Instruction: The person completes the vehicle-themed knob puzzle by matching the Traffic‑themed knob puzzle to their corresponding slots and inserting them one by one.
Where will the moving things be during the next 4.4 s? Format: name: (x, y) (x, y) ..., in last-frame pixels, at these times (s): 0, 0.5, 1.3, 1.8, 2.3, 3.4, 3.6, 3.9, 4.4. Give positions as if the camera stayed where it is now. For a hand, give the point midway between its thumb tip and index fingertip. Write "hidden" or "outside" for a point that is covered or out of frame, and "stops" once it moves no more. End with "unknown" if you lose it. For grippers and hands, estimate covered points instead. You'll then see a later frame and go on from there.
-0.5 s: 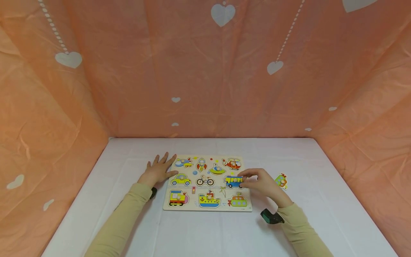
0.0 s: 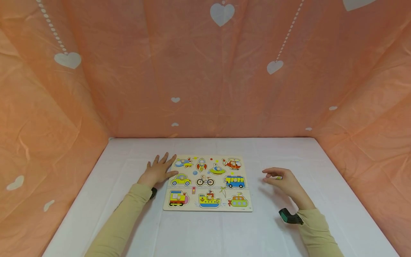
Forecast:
green submarine puzzle piece: (279, 179) (281, 181) (281, 181) (280, 181) (280, 181) (269, 183) (269, 183) (270, 182) (262, 185)
right hand: (261, 176) (281, 176) (280, 180) (279, 182) (279, 182) (268, 180) (269, 181) (269, 180) (260, 183)

